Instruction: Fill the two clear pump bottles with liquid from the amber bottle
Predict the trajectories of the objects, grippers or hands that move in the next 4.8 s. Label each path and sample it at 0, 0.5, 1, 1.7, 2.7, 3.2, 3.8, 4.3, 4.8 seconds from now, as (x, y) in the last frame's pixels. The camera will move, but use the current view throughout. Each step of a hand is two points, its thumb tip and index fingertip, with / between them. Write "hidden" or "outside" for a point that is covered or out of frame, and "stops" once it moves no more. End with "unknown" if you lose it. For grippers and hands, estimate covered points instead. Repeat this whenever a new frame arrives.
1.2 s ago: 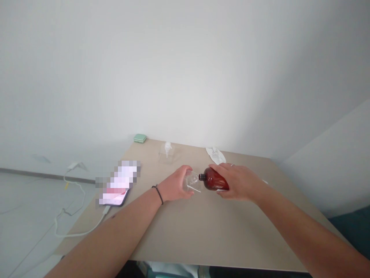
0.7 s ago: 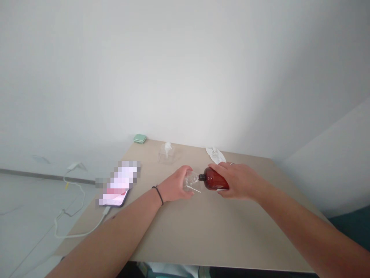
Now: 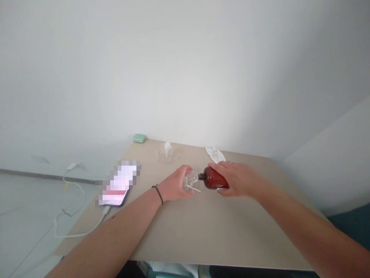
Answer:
amber bottle with white label: (216, 178) (216, 178) (216, 178) (215, 178) (215, 178) (215, 178) (213, 178) (232, 174) (232, 173)
left hand: (193, 194)/(192, 171) (193, 194)/(192, 172) (193, 194)/(192, 172) (193, 194)/(192, 172) (193, 194)/(192, 172) (193, 194)/(192, 171) (193, 194)/(192, 171) (194, 183)/(188, 167) (193, 186)/(187, 167)
right hand: (221, 189)/(209, 168) (221, 189)/(209, 168) (220, 189)/(209, 168) (220, 188)/(209, 168) (220, 188)/(209, 169) (220, 189)/(209, 169) (215, 190)/(208, 167) (228, 173)/(233, 164) (228, 172)/(232, 162)

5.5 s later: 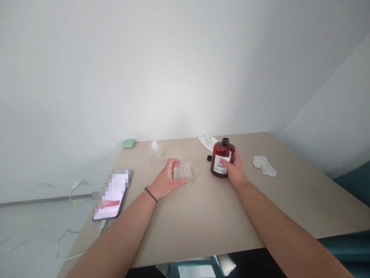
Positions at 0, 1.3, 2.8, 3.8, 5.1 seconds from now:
amber bottle with white label: (223, 159) (197, 143) stops
crumpled white tissue: (264, 165) (264, 165) (264, 165) (264, 165) (227, 153)
right hand: (218, 158)/(222, 146) (191, 146)/(203, 133) (225, 153)/(219, 149) (219, 157)/(213, 150) (228, 153)/(224, 148)

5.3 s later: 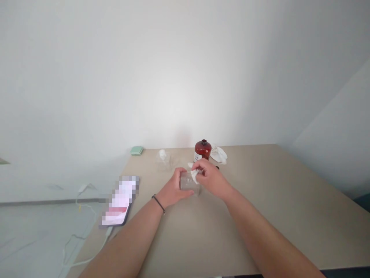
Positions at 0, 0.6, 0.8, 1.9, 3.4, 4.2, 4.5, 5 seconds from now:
clear square pump bottle: (189, 182) (188, 183) (188, 183) (193, 189) (195, 186) stops
crumpled white tissue: (194, 174) (185, 180) (185, 179) (193, 185) (211, 174) (247, 174) stops
white pump head with tube: (223, 166) (223, 166) (223, 166) (223, 166) (223, 166) (223, 166) (223, 166) (237, 152)
left hand: (194, 192)/(187, 173) (194, 193)/(188, 170) (195, 193)/(186, 170) (197, 203)/(187, 167) (202, 200)/(185, 167) stops
right hand: (202, 174)/(194, 170) (190, 178)/(182, 176) (190, 177)/(184, 173) (199, 185)/(189, 179) (213, 171)/(205, 161) (229, 165)/(220, 161) (227, 167)/(221, 162) (238, 156)/(236, 150)

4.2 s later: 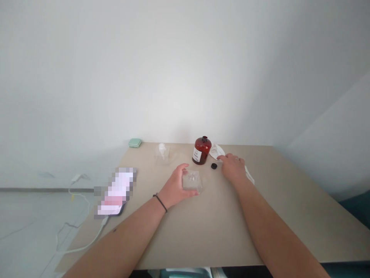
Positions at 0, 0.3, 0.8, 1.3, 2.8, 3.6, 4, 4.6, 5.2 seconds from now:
white pump head with tube: (221, 163) (220, 163) (236, 150) (207, 164) (193, 174) stops
left hand: (197, 193)/(187, 165) (198, 193)/(187, 166) (198, 193)/(188, 166) (197, 193)/(189, 165) (195, 190)/(190, 164) (191, 179)/(193, 168) (189, 174)/(194, 172) (190, 173)/(192, 169) (189, 172)/(192, 169)
right hand: (226, 163)/(218, 158) (224, 164)/(219, 159) (237, 154)/(235, 148) (212, 162)/(206, 160) (194, 177)/(192, 171) (190, 177)/(188, 172) (189, 178)/(186, 173) (188, 178)/(190, 172) (190, 176)/(190, 172)

